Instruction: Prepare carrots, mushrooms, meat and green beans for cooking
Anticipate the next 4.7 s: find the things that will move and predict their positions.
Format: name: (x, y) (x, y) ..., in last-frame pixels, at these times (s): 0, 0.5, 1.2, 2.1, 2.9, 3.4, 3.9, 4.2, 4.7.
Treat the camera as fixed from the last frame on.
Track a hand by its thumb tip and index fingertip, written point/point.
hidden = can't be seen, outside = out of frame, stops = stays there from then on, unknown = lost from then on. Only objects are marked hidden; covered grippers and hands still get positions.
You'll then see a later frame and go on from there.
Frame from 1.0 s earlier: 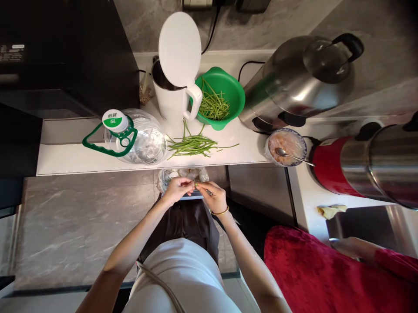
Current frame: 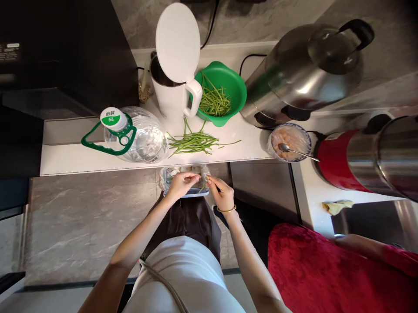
green bean: (205, 181) (198, 181) (217, 177) (207, 177) (205, 179) (222, 169) hidden hidden hidden
left hand: (198, 178)/(200, 177) (202, 182)/(202, 183) (182, 181)/(183, 182) (198, 175)/(202, 174) (188, 177)/(191, 177) (183, 184)/(183, 178) (188, 183)/(189, 179) (190, 178)/(192, 176) (189, 176)/(192, 174)
right hand: (209, 183)/(206, 177) (204, 185)/(199, 179) (230, 173)/(231, 171) (213, 177)/(215, 174) (211, 180)/(212, 178) (241, 167)/(240, 167) (224, 123)/(226, 120) (198, 144)/(195, 140) (196, 142)/(194, 143)

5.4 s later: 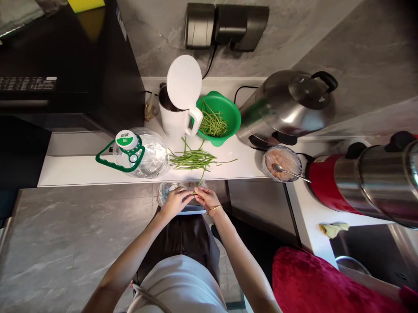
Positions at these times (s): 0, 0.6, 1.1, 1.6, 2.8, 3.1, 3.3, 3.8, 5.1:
green bean: (202, 177) (198, 181) (196, 190) (194, 191) (218, 187) (204, 195) (201, 194) (196, 195) (229, 181)
left hand: (192, 195)/(195, 194) (187, 196)/(191, 196) (189, 190)/(190, 190) (192, 194)/(194, 194) (178, 199)/(179, 202) (184, 195)/(185, 193) (199, 194)/(199, 193) (194, 193)/(193, 196) (173, 199)/(174, 202)
right hand: (195, 189)/(196, 190) (191, 200)/(189, 196) (198, 193)/(201, 200) (197, 195)/(193, 192) (232, 182)/(229, 180) (212, 188)/(214, 189) (200, 194)/(200, 193) (197, 198)/(198, 197) (232, 182)/(230, 179)

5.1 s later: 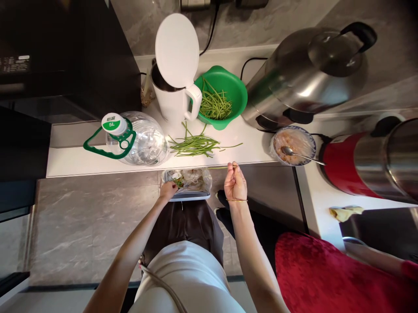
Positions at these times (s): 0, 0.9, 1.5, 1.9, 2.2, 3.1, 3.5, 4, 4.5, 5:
green bean: (233, 166) (202, 178) (198, 184) (214, 194) (229, 221) (233, 261) (218, 172) hidden hidden hidden
left hand: (176, 187)/(177, 189) (200, 179)/(204, 180) (195, 180)/(198, 180) (177, 186)/(177, 187) (191, 177)/(196, 175) (204, 189)/(213, 178) (196, 181)/(195, 177) (191, 171)/(195, 171) (186, 175)/(188, 174) (176, 182)/(174, 175)
right hand: (235, 167)/(234, 164) (204, 182)/(201, 179) (206, 181)/(207, 177) (229, 180)/(230, 159) (238, 197)/(212, 166) (243, 241)/(197, 191) (240, 156)/(240, 140) (187, 178)/(187, 166) (187, 178)/(183, 175) (191, 182)/(192, 180)

